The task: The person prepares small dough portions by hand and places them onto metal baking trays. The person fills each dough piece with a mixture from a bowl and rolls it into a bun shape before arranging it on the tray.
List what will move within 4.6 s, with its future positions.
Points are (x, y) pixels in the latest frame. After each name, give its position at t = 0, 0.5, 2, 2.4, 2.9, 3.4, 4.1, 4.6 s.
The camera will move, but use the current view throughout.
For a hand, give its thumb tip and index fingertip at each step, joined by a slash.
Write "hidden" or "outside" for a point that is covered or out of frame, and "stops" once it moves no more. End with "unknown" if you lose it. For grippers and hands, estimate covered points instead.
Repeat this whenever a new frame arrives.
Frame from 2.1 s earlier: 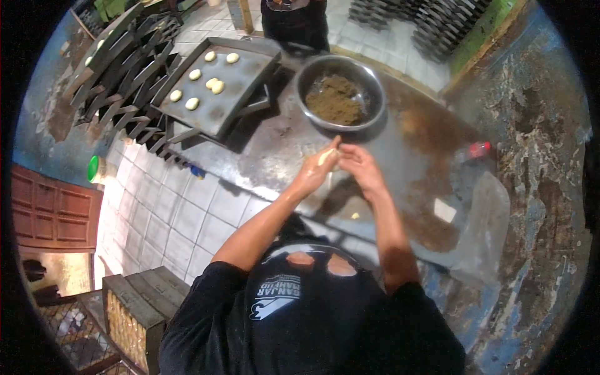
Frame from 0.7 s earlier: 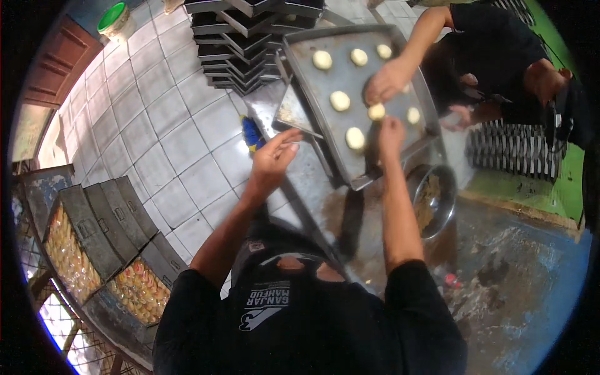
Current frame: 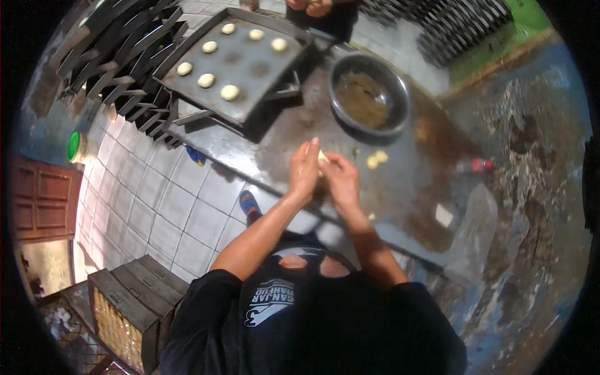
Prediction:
pale dough bun: (322, 157) (328, 186) (365, 171) (335, 186) (250, 118) (253, 92) (257, 66) (257, 66)
left hand: (314, 140)/(319, 154) (332, 189)/(330, 180) (374, 173)/(370, 164) (346, 185)/(345, 165) (246, 97)/(250, 89) (182, 130)/(180, 120) (198, 173)/(199, 171) (218, 150)/(221, 146)
right hand: (321, 162)/(322, 153) (337, 172)/(338, 166) (372, 175)/(380, 163) (345, 185)/(342, 177) (255, 99)/(244, 104) (263, 68)/(275, 59) (363, 108)/(365, 103) (276, 93)/(274, 74)

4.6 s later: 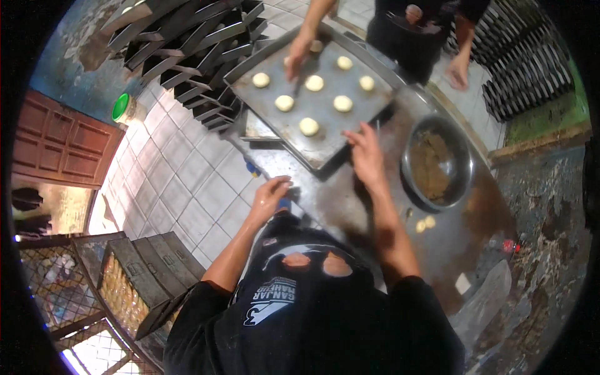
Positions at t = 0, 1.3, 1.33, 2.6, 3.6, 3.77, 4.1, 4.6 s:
pale dough bun: (308, 127) (143, 218) (131, 217) hidden hidden hidden hidden hidden
pale dough bun: (343, 103) (205, 164) (191, 159) hidden hidden hidden hidden hidden
square metal baking tray: (313, 89) (195, 120) (185, 115) hidden hidden hidden hidden hidden
square metal baking tray: (261, 129) (361, 123) (358, 122) (307, 89) (311, 95) stops
pale dough bun: hidden hidden hidden (325, 106) (381, 237) (386, 250) (379, 230) (409, 185)
left hand: (286, 184)/(288, 179) (148, 274)/(142, 261) (137, 276)/(133, 264) unknown
right hand: (359, 146)/(362, 124) (362, 155)/(360, 146) (356, 154)/(354, 145) (335, 114)/(332, 118) (376, 244)/(382, 234) (391, 257)/(399, 242) (397, 224)/(396, 216) (437, 180)/(439, 178)

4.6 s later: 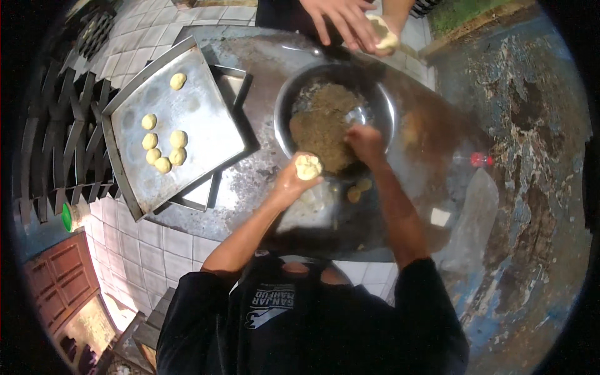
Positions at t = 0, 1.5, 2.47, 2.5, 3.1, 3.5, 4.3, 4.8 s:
pale dough bun: (307, 167) (278, 242) (208, 133) stops
pale dough bun: (178, 139) (178, 139) (178, 139) (178, 139) (284, 217) (330, 233) (310, 171) (303, 186)
left hand: (321, 181)/(314, 158) (268, 241)/(281, 219) (170, 223)/(168, 213) (171, 221)/(168, 211) (267, 217)/(278, 215) (318, 230)/(314, 214) (326, 183)/(316, 162) (317, 204)/(311, 185)
right hand: (346, 137)/(348, 132) (286, 265)/(294, 246) (191, 113)/(197, 109) (189, 119)/(193, 113) (279, 237)/(281, 225) (338, 243)/(338, 228) (339, 159)/(334, 153) (361, 156)/(363, 147)

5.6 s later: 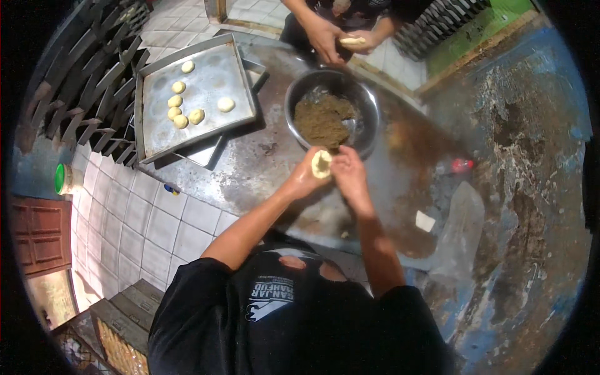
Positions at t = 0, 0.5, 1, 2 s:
pale dough bun: (322, 164) (277, 201) (219, 178) (165, 103)
left hand: (331, 174)/(325, 152) (290, 211)/(286, 192) (197, 166)/(214, 160) (139, 172)/(144, 169)
right hand: (333, 164)/(339, 149) (291, 209)/(292, 196) (206, 176)/(209, 171) (178, 98)/(181, 96)

